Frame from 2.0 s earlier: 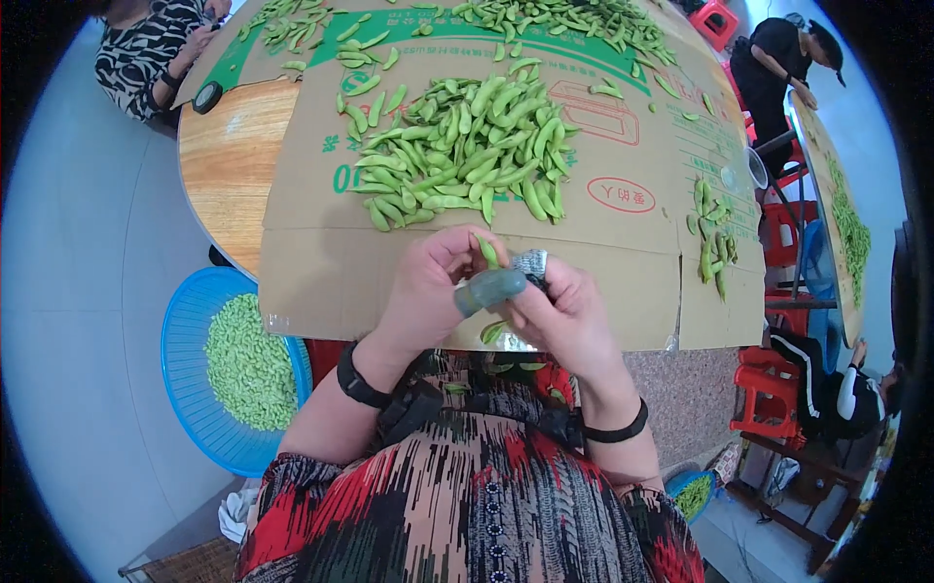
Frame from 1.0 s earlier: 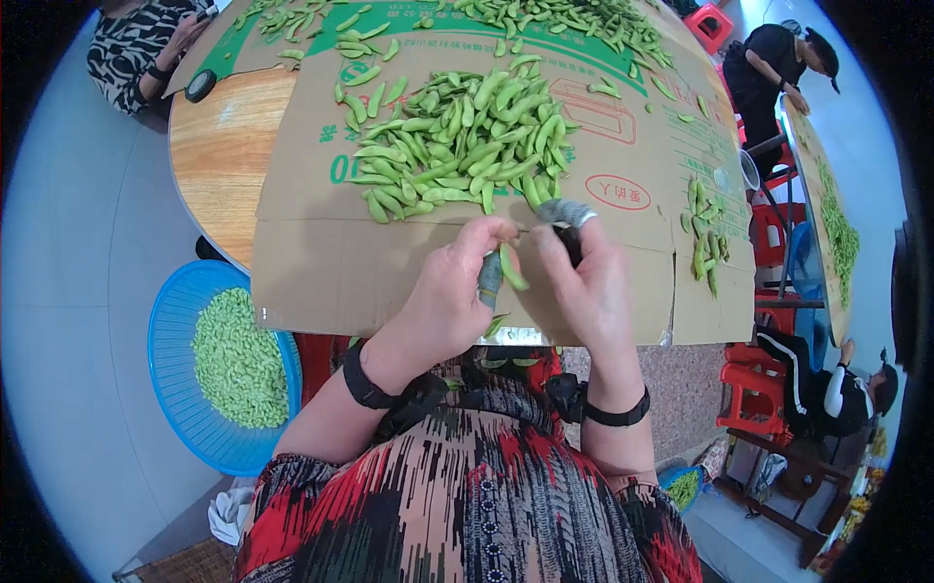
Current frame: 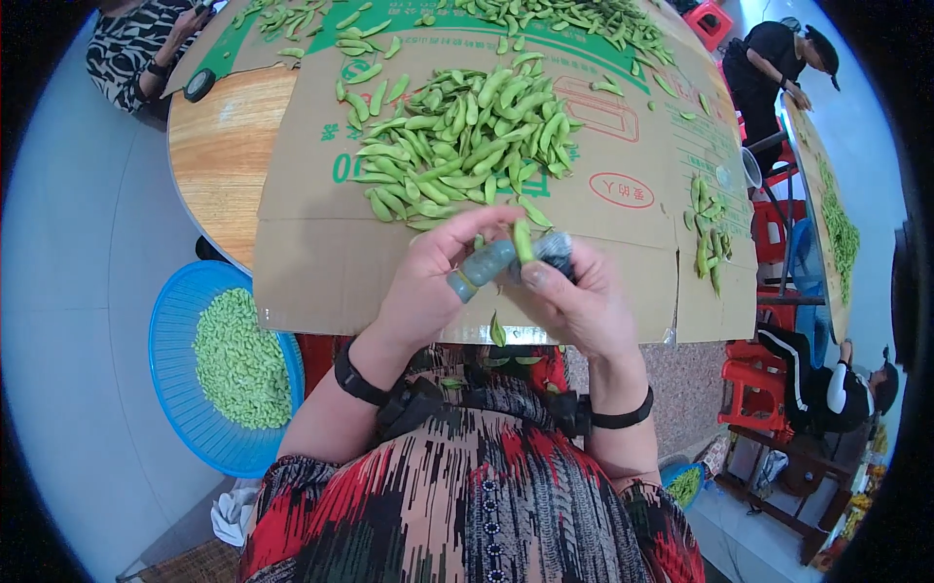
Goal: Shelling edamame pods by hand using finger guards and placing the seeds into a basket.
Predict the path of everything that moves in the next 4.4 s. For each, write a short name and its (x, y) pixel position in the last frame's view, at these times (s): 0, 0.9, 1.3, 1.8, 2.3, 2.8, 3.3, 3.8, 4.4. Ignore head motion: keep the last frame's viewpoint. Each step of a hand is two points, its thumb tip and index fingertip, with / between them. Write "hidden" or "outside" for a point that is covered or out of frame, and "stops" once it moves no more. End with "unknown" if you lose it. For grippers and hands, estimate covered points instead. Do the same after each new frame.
green edamame pod: (522, 240) (484, 289) (484, 276) (502, 247) (526, 302) hidden hidden hidden hidden
green edamame pod: hidden (535, 213) (535, 213) (535, 213) (524, 232) (512, 251) (500, 272) (492, 251) (501, 266)
left hand: (505, 251)/(513, 222) (473, 261)/(488, 255) (466, 247)/(479, 239) (505, 262)/(510, 244) (517, 302)/(541, 289) (509, 273)/(516, 243) (486, 264)/(481, 233) (510, 267)/(509, 244) (494, 273)/(515, 248)
right hand: (526, 266)/(529, 269) (505, 294)/(487, 304) (502, 280)/(487, 297) (522, 266)/(510, 282) (527, 232)/(541, 230) (544, 256)/(531, 271) (525, 277)/(504, 292) (521, 270)/(508, 281) (531, 235)/(540, 228)

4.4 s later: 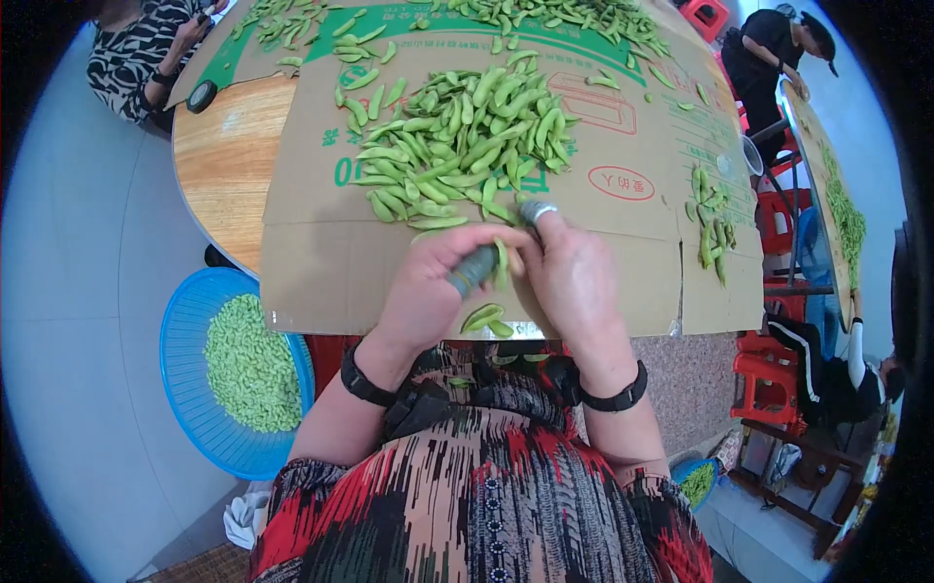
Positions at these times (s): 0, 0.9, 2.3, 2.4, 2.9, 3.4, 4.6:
green edamame pod: (528, 221) (520, 245) (459, 220) (455, 226) hidden hidden hidden
green edamame pod: (505, 215) (505, 215) (505, 215) (488, 284) (533, 263) (507, 231) (492, 336)
left hand: (494, 270)/(513, 244) (498, 262)/(511, 232) (453, 233)/(460, 204) (453, 230)/(461, 205) (521, 282)/(520, 243) (505, 244)/(502, 232) (493, 322)/(502, 313)
right hand: (532, 231)/(541, 224) (519, 265)/(510, 282) (507, 274)/(502, 265) (509, 291)/(508, 272) (556, 266)/(525, 256) (537, 257)/(521, 269) (511, 222)/(523, 214)

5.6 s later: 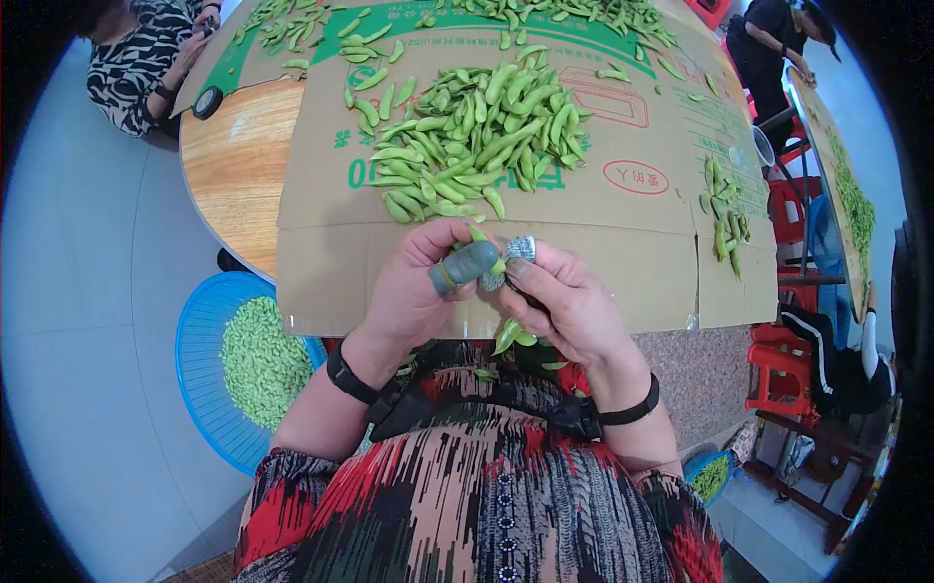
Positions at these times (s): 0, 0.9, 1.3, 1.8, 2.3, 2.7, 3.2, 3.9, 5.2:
green edamame pod: (489, 251) (477, 343) hidden hidden hidden hidden hidden hidden hidden
long green edamame pod: (456, 239) (456, 239) (493, 245) (473, 278) (495, 269) (486, 224) (503, 225) (499, 204) hidden
green edamame pod: hidden hidden (493, 200) (493, 200) (493, 200) (493, 200) hidden hidden (491, 246)
left hand: (479, 265)/(484, 235) (456, 309)/(471, 302) (465, 270)/(467, 218) (475, 248)/(465, 234) (490, 238)/(486, 234) (508, 235)/(495, 223) (485, 218)/(499, 192) (497, 233)/(504, 218) (478, 244)/(487, 221)
right hand: (516, 263)/(498, 274) (486, 253)/(505, 242) (508, 252)/(505, 258) (503, 267)/(493, 295) (514, 260)/(493, 276) (517, 247)/(522, 250) (507, 247)/(517, 247) (516, 252)/(536, 250) (511, 261)/(500, 266)

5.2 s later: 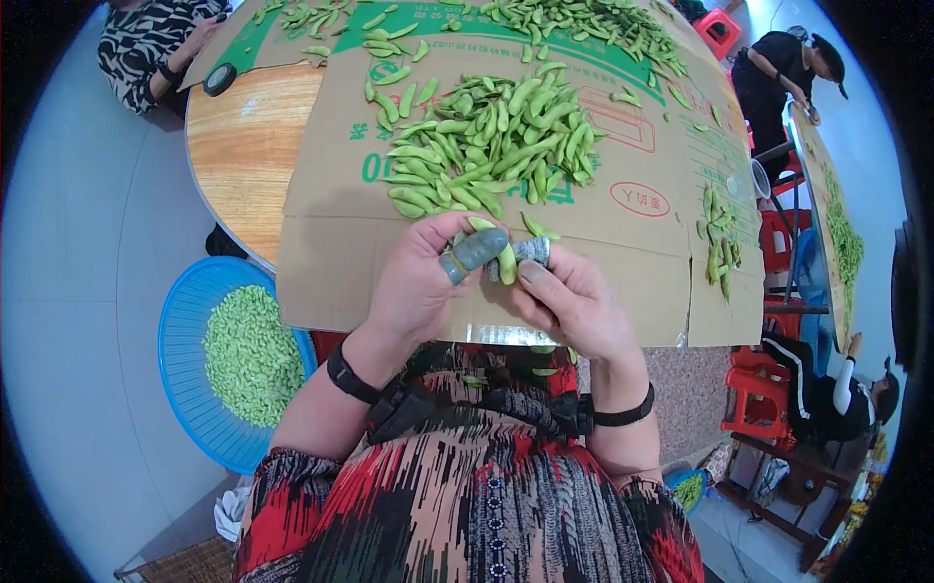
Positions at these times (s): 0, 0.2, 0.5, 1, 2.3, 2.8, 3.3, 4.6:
green edamame pod: (504, 254) (506, 248) (513, 256) (498, 225) hidden hidden hidden hidden
green edamame pod: (537, 227) (537, 227) (537, 227) hidden (511, 285) hidden hidden hidden
green edamame pod: hidden hidden hidden hidden hidden (503, 262) (464, 280) (509, 295)
left hand: (492, 251)/(502, 229) (495, 243)/(498, 226) (504, 247)/(508, 237) (514, 248)/(504, 216) (507, 263)/(521, 241) (298, 336)/(300, 321) (447, 294)/(450, 268) (488, 291)/(515, 259)
right hand: (522, 269)/(510, 274) (543, 268)/(518, 283) (534, 267)/(512, 278) (529, 248)/(523, 259) (535, 249)/(532, 250) (533, 272)/(522, 248) (483, 297)/(481, 285) (538, 217)/(548, 224)

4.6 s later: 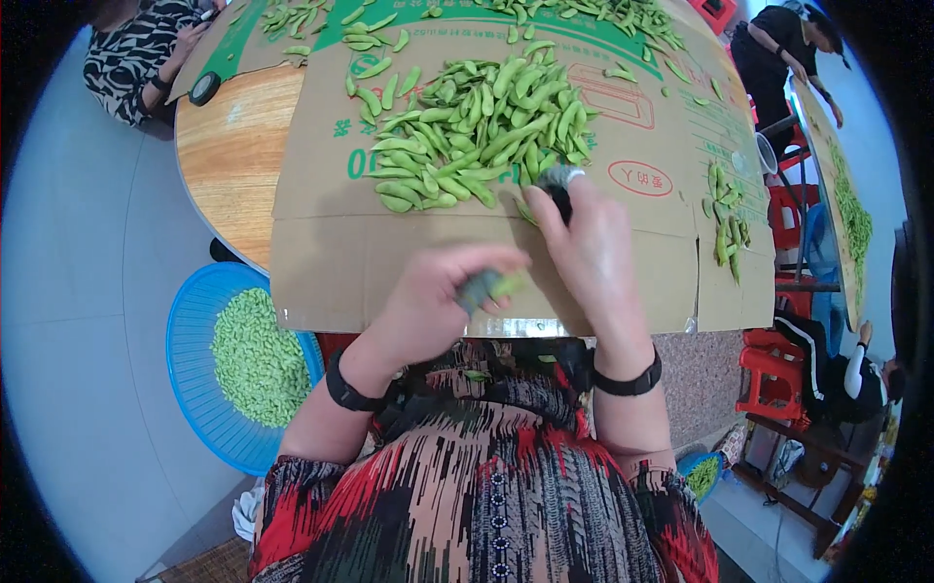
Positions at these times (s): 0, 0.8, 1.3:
green edamame pod: (525, 211) (532, 228) (524, 247)
left hand: (482, 282)/(509, 248) (510, 238)/(518, 212) (509, 235)/(511, 219)
right hand: (531, 201)/(544, 208) (543, 237)/(538, 229) (552, 249)/(534, 270)

